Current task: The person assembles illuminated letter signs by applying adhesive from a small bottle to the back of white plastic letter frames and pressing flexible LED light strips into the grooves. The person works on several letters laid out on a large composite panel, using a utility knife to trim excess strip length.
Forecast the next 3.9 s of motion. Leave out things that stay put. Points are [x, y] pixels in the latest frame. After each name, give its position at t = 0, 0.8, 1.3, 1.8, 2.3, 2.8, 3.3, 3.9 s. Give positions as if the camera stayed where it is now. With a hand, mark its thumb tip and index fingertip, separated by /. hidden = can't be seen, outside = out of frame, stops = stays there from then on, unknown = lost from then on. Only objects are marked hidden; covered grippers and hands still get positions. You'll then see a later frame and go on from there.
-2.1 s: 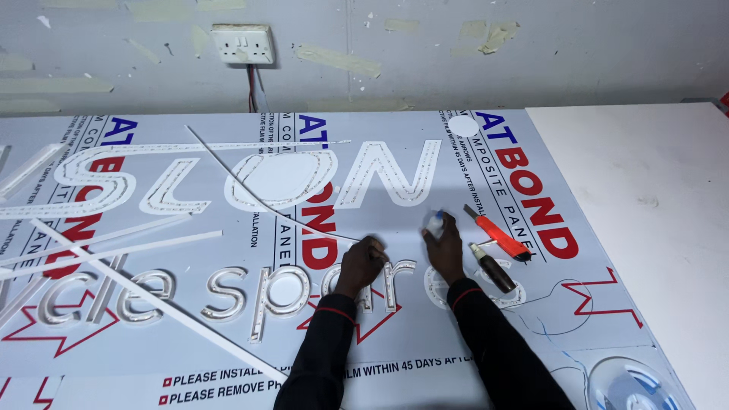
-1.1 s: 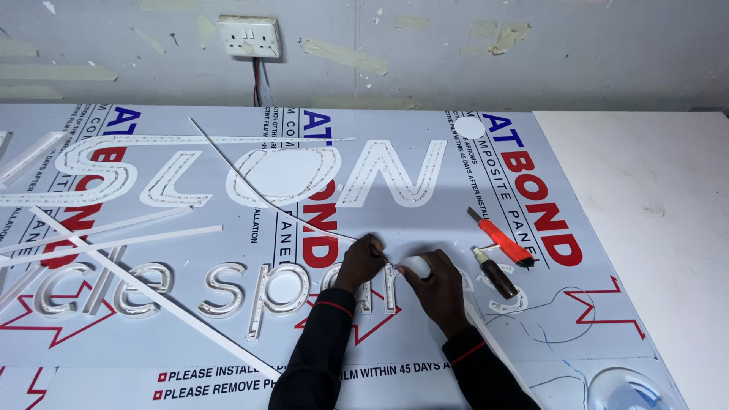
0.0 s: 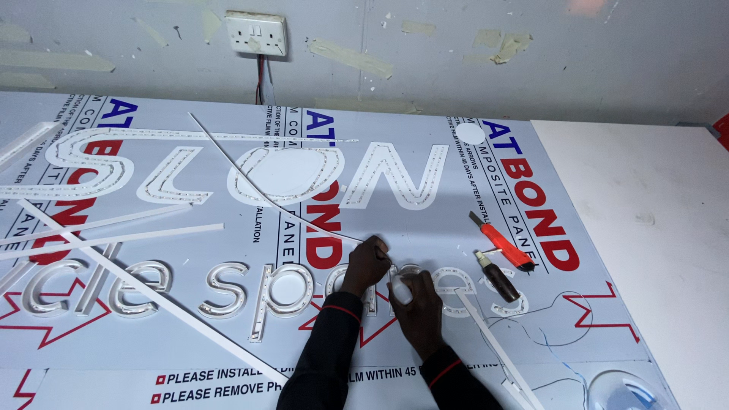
small white glue bottle with blue nozzle: [401, 289] [408, 291] [408, 290] [409, 291] [437, 248] [454, 260] [455, 283] [425, 271]
long curved white flexible strip: [265, 198] [269, 197] [269, 198] [270, 199] [274, 192] [290, 177] [289, 190] [289, 191]
right hand: [389, 286]/[400, 283] [395, 286]/[409, 283] [395, 286]/[411, 282] [396, 287]/[411, 285] [430, 250]/[450, 251] [445, 263]/[464, 262] [440, 285]/[441, 286] [416, 273]/[426, 266]

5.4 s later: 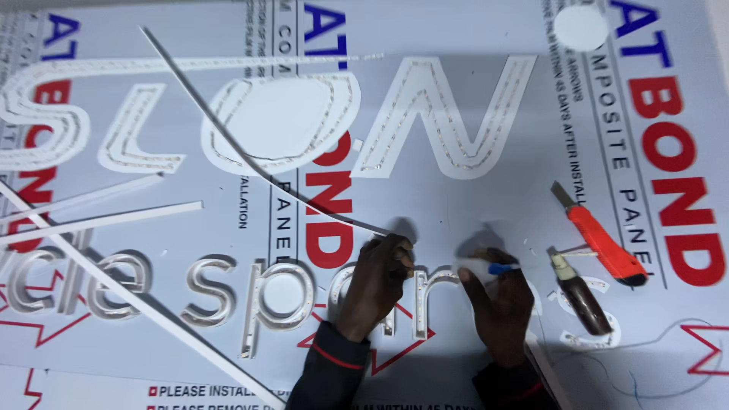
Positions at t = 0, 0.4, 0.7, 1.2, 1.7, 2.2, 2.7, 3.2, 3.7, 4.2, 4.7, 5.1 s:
small white glue bottle with blue nozzle: [478, 270] [459, 252] [459, 252] [459, 252] [459, 252] [459, 252] [477, 228] stops
dark brown spray bottle with cream top: [581, 298] [581, 298] [565, 270] [440, 270] [506, 268] [572, 248] [537, 240] [530, 237] stops
long curved white flexible strip: [256, 169] [235, 160] [229, 172] [231, 175] [223, 180] [228, 185] [231, 180] [236, 178] [238, 226] [170, 335] [52, 374] outside
short straight white strip: [549, 374] [549, 374] [549, 374] [549, 374] hidden hidden hidden hidden hidden hidden hidden [400, 320]
left hand: [402, 269]/[411, 254] [403, 261]/[407, 245] [393, 257]/[403, 246] [407, 267]/[404, 241] [407, 271]/[408, 249] [393, 254]/[402, 227] [391, 252]/[400, 242] [392, 252]/[402, 239] [386, 276]/[396, 280] [313, 393]/[325, 378] outside [49, 386]/[58, 368]
right hand: [463, 271]/[483, 256] [500, 263]/[535, 243] [566, 291]/[569, 261] [434, 269]/[432, 305] [525, 257]/[495, 279] [458, 268]/[497, 234] [473, 243]/[494, 219] [528, 346]/[535, 324] [534, 348]/[538, 325] [513, 351]/[513, 337] [514, 354]/[510, 326] [411, 355]/[398, 320]

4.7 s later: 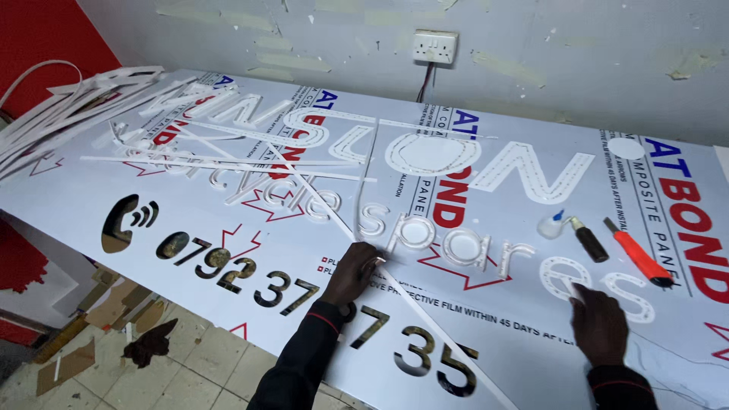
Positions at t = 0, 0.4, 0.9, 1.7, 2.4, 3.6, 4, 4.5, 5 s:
small white glue bottle with blue nozzle: [551, 227] [551, 227] [551, 227] [551, 227] [551, 227] [380, 144] [388, 151] [397, 147] [390, 145]
long curved white flexible strip: [363, 182] [331, 158] [263, 149] [292, 142] [282, 123] [298, 117] [300, 124] stops
short straight white strip: hidden [489, 269] [431, 252] [451, 268] [440, 263] hidden hidden hidden hidden
left hand: [378, 262]/[381, 257] [309, 220]/[317, 213] [272, 212]/[279, 202] [353, 154]/[347, 154] [331, 174]/[335, 173] [357, 154]/[361, 157] [356, 159]/[360, 160] stops
right hand: [573, 298]/[571, 281] [498, 289]/[493, 263] [370, 238]/[370, 233] [429, 249]/[433, 244] [511, 237]/[524, 233] [373, 145]/[380, 142] [381, 152]/[391, 151] [393, 141]/[399, 148] [385, 141]/[392, 146]

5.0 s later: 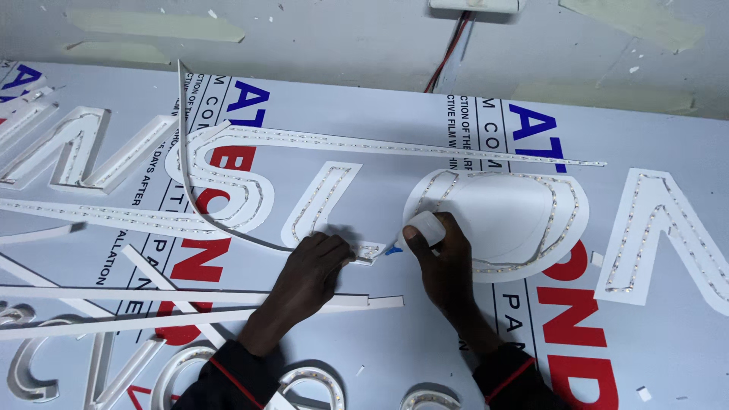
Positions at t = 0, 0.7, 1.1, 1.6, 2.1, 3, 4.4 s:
small white glue bottle with blue nozzle: [419, 232] [417, 233] [406, 237] [420, 227] [422, 227] [431, 222] [425, 247]
long curved white flexible strip: [203, 214] [202, 210] [203, 213] [202, 212] [200, 214] [197, 212] [159, 210]
left hand: [341, 262]/[350, 265] [338, 269]/[348, 270] [325, 275]/[350, 268] [339, 262]/[351, 266] [346, 264]/[353, 264] [349, 257]/[350, 264] [325, 265]/[350, 259]
right hand: [407, 225]/[417, 222] [400, 232]/[409, 224] [391, 242]/[399, 229] [402, 230]/[413, 218] [405, 230]/[421, 210] [421, 228]/[431, 209] outside

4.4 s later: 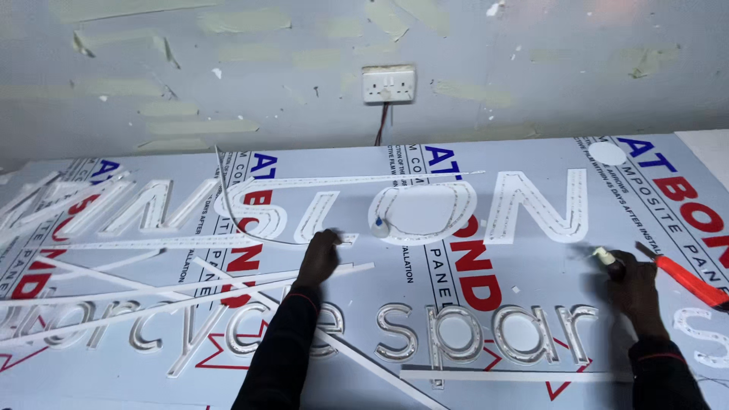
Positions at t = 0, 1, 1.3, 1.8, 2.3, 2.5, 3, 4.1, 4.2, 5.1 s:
small white glue bottle with blue nozzle: [380, 228] [380, 228] [380, 228] [381, 228] [360, 240] [361, 239] [362, 240] [368, 215] [368, 208] [348, 217]
dark brown spray bottle with cream top: [612, 265] [373, 236] [414, 243] [502, 253] stops
long curved white flexible strip: [236, 223] [239, 225] [241, 225] [243, 225] [244, 221] [247, 218] [246, 223] [245, 216] [247, 218] [251, 218]
left hand: [328, 250]/[342, 243] [338, 252]/[345, 245] [339, 249]/[345, 243] [339, 243]/[344, 245] [333, 243]/[342, 240] [322, 241]/[330, 238] [317, 241]/[323, 240] [320, 238]/[323, 237] [321, 239]/[323, 238] [319, 246]/[320, 244]
right hand: [611, 278]/[608, 249] [359, 222]/[367, 245] [392, 228]/[400, 245] [374, 231]/[380, 217] [351, 243]/[353, 240] [351, 241]/[353, 237] [352, 245]/[353, 239] [361, 218]/[373, 214] [360, 212]/[368, 213] [341, 220]/[346, 220]

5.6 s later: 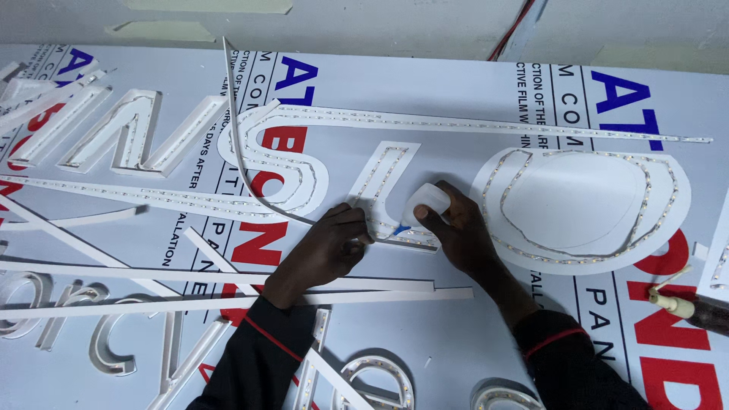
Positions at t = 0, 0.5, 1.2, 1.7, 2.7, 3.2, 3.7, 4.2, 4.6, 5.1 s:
small white glue bottle with blue nozzle: [426, 205] [437, 201] [437, 199] [453, 185] stops
right hand: [412, 203]/[416, 204] [428, 200]/[430, 201] [427, 193]/[429, 200] [443, 185]/[466, 164] [397, 234]/[395, 240] [390, 239]/[387, 243] [409, 240]/[403, 235] [404, 244]/[402, 244] [416, 246]/[415, 245] [415, 238]/[416, 244]

